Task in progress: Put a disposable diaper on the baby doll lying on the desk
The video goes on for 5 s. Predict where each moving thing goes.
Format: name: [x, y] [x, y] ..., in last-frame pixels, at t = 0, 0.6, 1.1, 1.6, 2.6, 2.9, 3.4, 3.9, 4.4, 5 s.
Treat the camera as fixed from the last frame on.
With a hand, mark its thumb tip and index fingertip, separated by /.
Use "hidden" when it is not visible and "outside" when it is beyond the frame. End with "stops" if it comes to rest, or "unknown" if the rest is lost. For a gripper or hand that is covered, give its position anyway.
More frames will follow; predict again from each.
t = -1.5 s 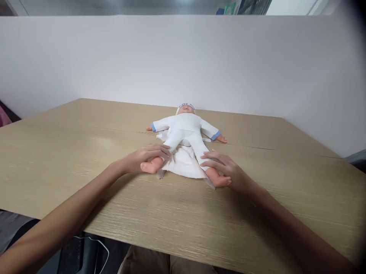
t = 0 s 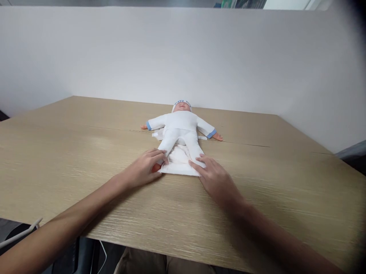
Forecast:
white disposable diaper: [180, 157] [178, 164] [183, 141] [181, 140] [181, 147] [182, 147] [181, 152] stops
left hand: [161, 171]/[168, 165] [159, 167]/[164, 167] [173, 120]/[167, 129] [177, 120]/[173, 128] [173, 124]/[165, 134] [168, 120]/[166, 122] [201, 138]/[198, 138] [200, 146]/[197, 137] stops
right hand: [200, 171]/[190, 163] [202, 180]/[192, 174] [200, 130]/[196, 135] [193, 128]/[192, 131] [197, 133]/[199, 139] [205, 146]/[208, 146] [205, 150]/[208, 151] [205, 152]/[211, 156] [208, 142]/[215, 148] [195, 132]/[202, 142]

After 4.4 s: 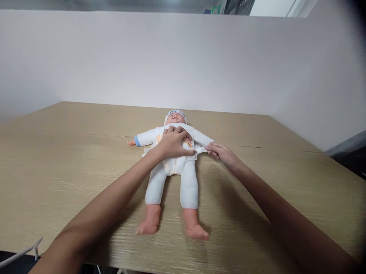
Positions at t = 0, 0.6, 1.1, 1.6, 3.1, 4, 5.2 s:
left hand: [194, 152]/[191, 141] [193, 152]/[190, 141] [194, 152]/[189, 140] [193, 151]/[189, 140] [148, 155]/[142, 155] [143, 144]/[141, 143] [144, 138]/[142, 135]
right hand: [203, 146]/[211, 152] [190, 137]/[197, 146] [185, 137]/[192, 145] [193, 142]/[188, 143] [193, 156]/[187, 141] [193, 145]/[186, 134] unknown

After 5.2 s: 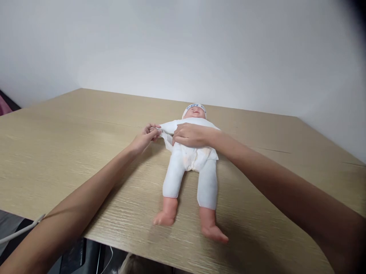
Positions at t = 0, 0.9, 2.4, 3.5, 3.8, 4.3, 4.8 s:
left hand: [163, 131]/[160, 128] [188, 127]/[185, 125] [188, 144]/[188, 143] [186, 167]/[179, 169] [186, 168]/[179, 170] [185, 166]/[174, 155] [189, 164]/[186, 163]

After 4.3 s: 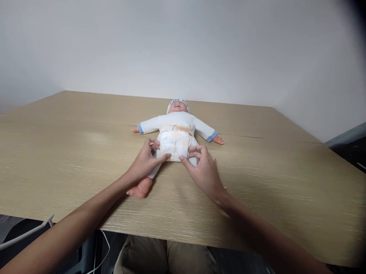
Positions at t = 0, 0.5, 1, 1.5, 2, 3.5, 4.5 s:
left hand: [169, 154]/[159, 146] [172, 152]/[171, 152] [167, 137]/[168, 148] [168, 134]/[165, 150] unknown
right hand: [182, 156]/[191, 152] [181, 154]/[184, 157] [185, 142]/[185, 157] [188, 139]/[184, 147] [181, 146]/[183, 152] [179, 158]/[187, 163] [180, 160]/[188, 163]

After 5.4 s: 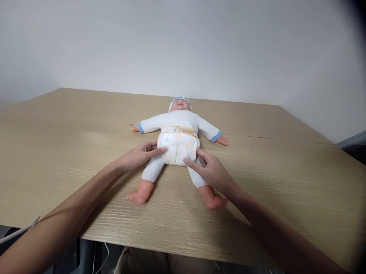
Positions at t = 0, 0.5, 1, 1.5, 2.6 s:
left hand: [170, 149]/[174, 147] [165, 142]/[170, 146] [163, 139]/[163, 150] [166, 144]/[165, 153] [150, 126]/[148, 127]
right hand: [184, 158]/[184, 155] [188, 148]/[185, 150] [192, 145]/[186, 147] [191, 151]/[193, 155] [218, 135]/[217, 130]

